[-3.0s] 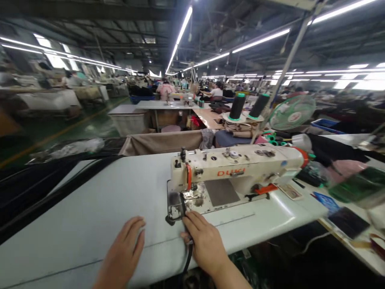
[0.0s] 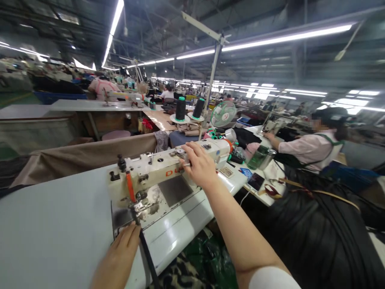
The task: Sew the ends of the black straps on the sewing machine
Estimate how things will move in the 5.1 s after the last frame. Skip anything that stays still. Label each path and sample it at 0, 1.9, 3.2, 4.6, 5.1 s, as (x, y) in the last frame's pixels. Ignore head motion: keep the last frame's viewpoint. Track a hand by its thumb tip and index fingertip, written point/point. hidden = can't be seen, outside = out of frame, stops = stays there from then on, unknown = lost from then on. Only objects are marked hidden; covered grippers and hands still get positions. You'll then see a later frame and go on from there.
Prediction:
black strap: (143, 241) (134, 219) (113, 172) (113, 170) (116, 166)
black strap: hidden (274, 211) hidden hidden (147, 243)
small metal thread snips: (185, 164) (249, 234) hidden hidden (153, 250)
left hand: (126, 247)/(141, 227) (132, 244)/(138, 228) (131, 231)/(139, 221) (122, 213)/(128, 206) unknown
right hand: (181, 160)/(182, 149) (244, 222)/(243, 224) unknown

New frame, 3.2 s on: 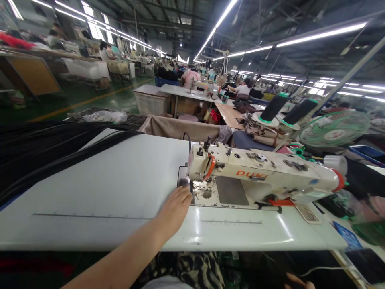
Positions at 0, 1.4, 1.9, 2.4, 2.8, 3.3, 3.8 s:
black strap: (189, 149) (190, 147) (192, 145) (194, 144) (195, 143) (193, 146) hidden
black strap: hidden hidden (195, 221) (194, 217) (194, 216) (194, 213) (195, 207)
small metal thread snips: hidden hidden (199, 231) (198, 228) (198, 226) (197, 222) (200, 213)
left hand: (187, 202)/(194, 198) (185, 184)/(190, 181) unknown

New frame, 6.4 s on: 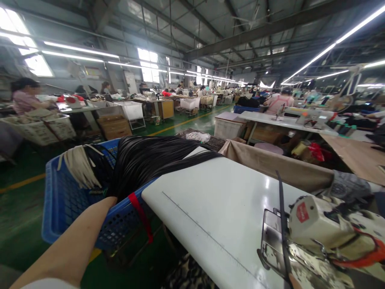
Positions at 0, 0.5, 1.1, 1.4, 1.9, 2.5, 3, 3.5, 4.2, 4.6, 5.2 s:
black strap: hidden (287, 264) outside outside (289, 287) (286, 234) (286, 203) (287, 195) (290, 189) (290, 187) (280, 194)

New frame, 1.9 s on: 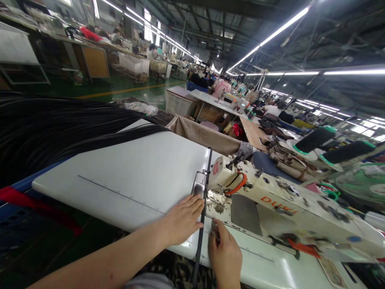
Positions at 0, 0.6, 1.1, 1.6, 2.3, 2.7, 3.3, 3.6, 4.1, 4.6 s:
black strap: (203, 215) (207, 184) (210, 163) (211, 157) (214, 153) (215, 151) (208, 157) (197, 149) (183, 159) (188, 168)
left hand: (205, 226)/(206, 204) (205, 229)/(205, 204) (205, 229)/(205, 204) (205, 216)/(206, 199) (203, 210)/(206, 197) (203, 195)/(206, 191) (210, 185)/(218, 178) (204, 188)/(208, 185) (198, 192)/(198, 193) (199, 203)/(201, 201)

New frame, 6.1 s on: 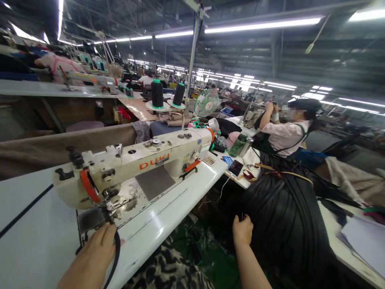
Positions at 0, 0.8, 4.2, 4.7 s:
black strap: (117, 245) (120, 245) (94, 203) (86, 193)
left hand: (111, 243)/(117, 228) (111, 240)/(117, 229) (114, 234)/(118, 224) (115, 234)/(118, 224)

